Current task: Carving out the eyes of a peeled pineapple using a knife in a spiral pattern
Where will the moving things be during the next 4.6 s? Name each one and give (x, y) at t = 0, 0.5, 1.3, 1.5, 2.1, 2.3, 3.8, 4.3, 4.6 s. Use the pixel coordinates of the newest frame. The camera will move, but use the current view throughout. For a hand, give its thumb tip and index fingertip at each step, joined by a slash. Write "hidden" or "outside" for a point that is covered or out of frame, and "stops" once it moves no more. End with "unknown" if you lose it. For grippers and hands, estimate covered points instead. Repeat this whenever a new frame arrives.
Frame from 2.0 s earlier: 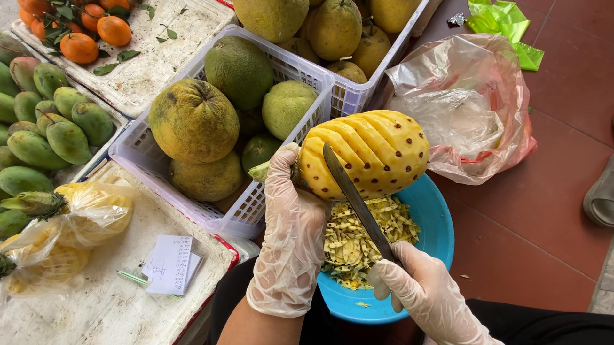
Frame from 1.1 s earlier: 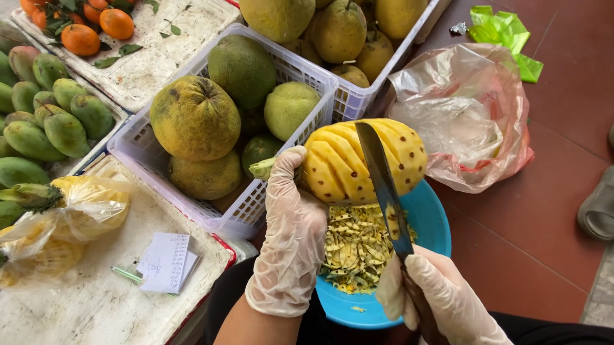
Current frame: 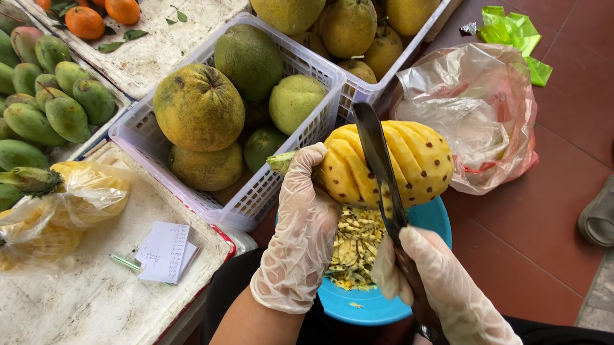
peeled yellow pineapple: (385, 164) (378, 158) (381, 157) (381, 152) (378, 157) (379, 155) (366, 151) (346, 148) (348, 148)
large dark-bladed knife: (391, 203) (409, 239) (391, 226) (385, 201) (421, 222) (412, 223) (368, 227) (352, 212) (357, 210)
left hand: (320, 154)/(314, 149) (318, 146)/(310, 144) (311, 154)/(308, 149) (311, 151)/(305, 143) (308, 150)/(302, 149) (308, 149)/(302, 146) (302, 134)/(302, 132) (275, 133)/(289, 121) (279, 131)/(293, 121)
right hand: (405, 225)/(382, 275) (414, 261)/(405, 287) (400, 263)/(402, 280) (395, 241)/(398, 267) (434, 255)/(402, 288) (426, 254)/(400, 287) (385, 274)/(379, 290) (362, 255)/(370, 276) (365, 250)/(375, 265)

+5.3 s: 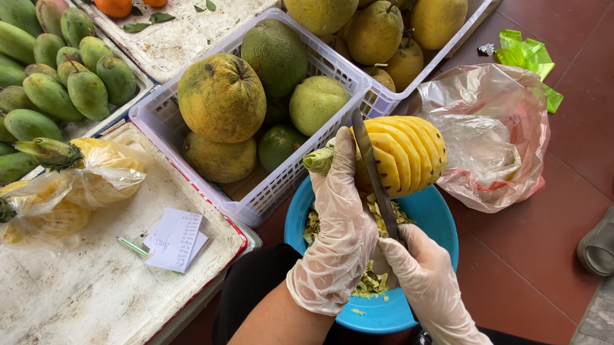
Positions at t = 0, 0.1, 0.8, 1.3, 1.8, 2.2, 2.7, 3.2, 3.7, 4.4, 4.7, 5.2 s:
peeled yellow pineapple: (397, 155) (396, 159) (392, 163) (396, 163) (399, 164) (382, 159) (376, 156) (389, 163) (469, 216) (604, 238) (542, 240) (455, 241)
large dark-bladed knife: (382, 196) (377, 203) (404, 218) (403, 211) (401, 196) (491, 207) (417, 256) (524, 323) (572, 198) outside outside (540, 243)
left hand: (343, 137)/(336, 136) (336, 134)/(334, 134) (329, 130)/(333, 123) (338, 130)/(339, 130) (350, 133)/(339, 126) (346, 132)/(334, 138) (335, 125)/(322, 120) (342, 129)/(333, 116) (375, 155)/(388, 170) outside/(525, 170) (509, 207)/(490, 178) (401, 232)/(404, 209)
right hand: (384, 236)/(383, 254) (384, 251)/(382, 260) (416, 251)/(386, 287) (414, 242)/(388, 271) (409, 221)/(382, 266) (500, 241)/(460, 256) (425, 281)/(447, 291) (539, 338)/outside (575, 220)/(512, 216) (612, 208)/(554, 210) (601, 238)/(554, 238) (589, 344)/outside

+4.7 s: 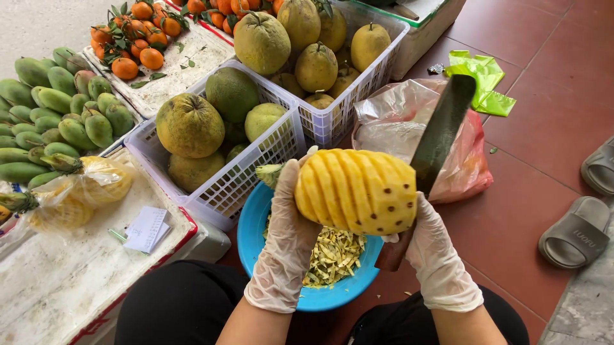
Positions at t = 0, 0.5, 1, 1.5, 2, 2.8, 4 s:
peeled yellow pineapple: (355, 191) (309, 202) (300, 199) (293, 198) (298, 205) (295, 208) (292, 204)
large dark-bladed knife: (429, 161) (374, 199) (327, 232) (321, 233) (320, 225) (336, 232) (335, 252)
left hand: (290, 158)/(309, 148) (255, 191)/(273, 181) (248, 190)/(270, 181) (240, 191)/(261, 179) (241, 196)/(262, 179) (247, 194)/(249, 204) (240, 196)/(253, 195)
right hand: (408, 189)/(389, 196) (375, 260)/(362, 281) (335, 269)/(351, 291) (328, 272)/(346, 289) (328, 270)/(329, 298) (346, 261)/(324, 306) (345, 295)/(356, 306)

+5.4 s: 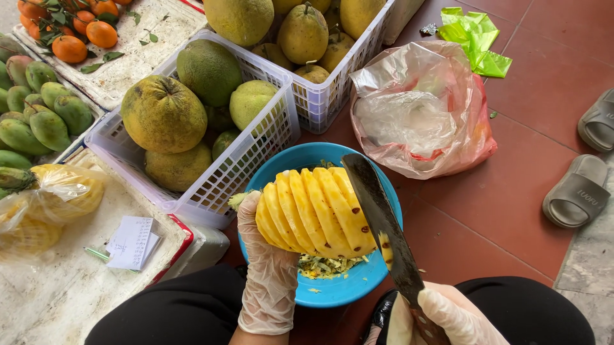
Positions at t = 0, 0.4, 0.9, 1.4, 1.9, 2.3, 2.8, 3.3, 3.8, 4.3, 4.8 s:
peeled yellow pineapple: (317, 211) (326, 214) (306, 202) (288, 195) (304, 198) (314, 204) (316, 208) (327, 210) (329, 218) (333, 221) (325, 206)
large dark-bladed knife: (389, 240) (398, 222) (388, 245) (406, 257) (373, 250) (383, 250) (377, 252) (377, 276) (402, 249) (395, 252) (399, 248)
left hand: (257, 194)/(282, 180) (264, 194)/(289, 176) (246, 191)/(265, 181) (231, 193)/(246, 183) (245, 185)/(279, 179) (250, 184)/(293, 179) (264, 187)/(291, 183) (271, 185)/(290, 182) (273, 184)/(297, 181) (278, 186)/(300, 183) (268, 186)/(286, 184)
right hand: (411, 287)/(380, 324) (451, 284)/(423, 270) (417, 290)/(412, 315) (429, 295)/(423, 312) (402, 287)/(415, 297) (415, 281)/(433, 289) (407, 283)/(430, 289) (422, 309)/(426, 325) (435, 278)/(436, 319) (428, 278)/(434, 321) (420, 284)/(419, 305)

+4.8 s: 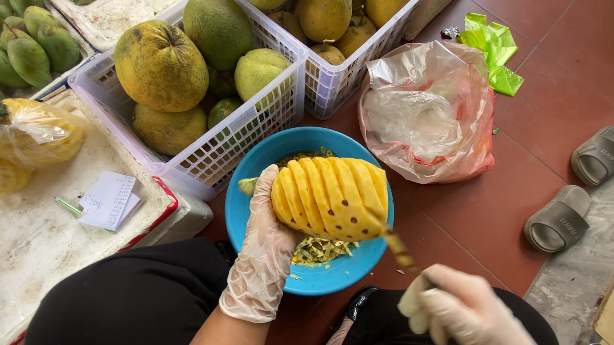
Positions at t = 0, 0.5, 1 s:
large dark-bladed knife: (401, 253) (364, 244) (356, 228)
left hand: (274, 166)/(290, 167) (265, 168)/(278, 168) (265, 170)/(268, 172)
right hand: (419, 293)/(412, 313) (383, 285)/(394, 300) (367, 274)/(374, 294)

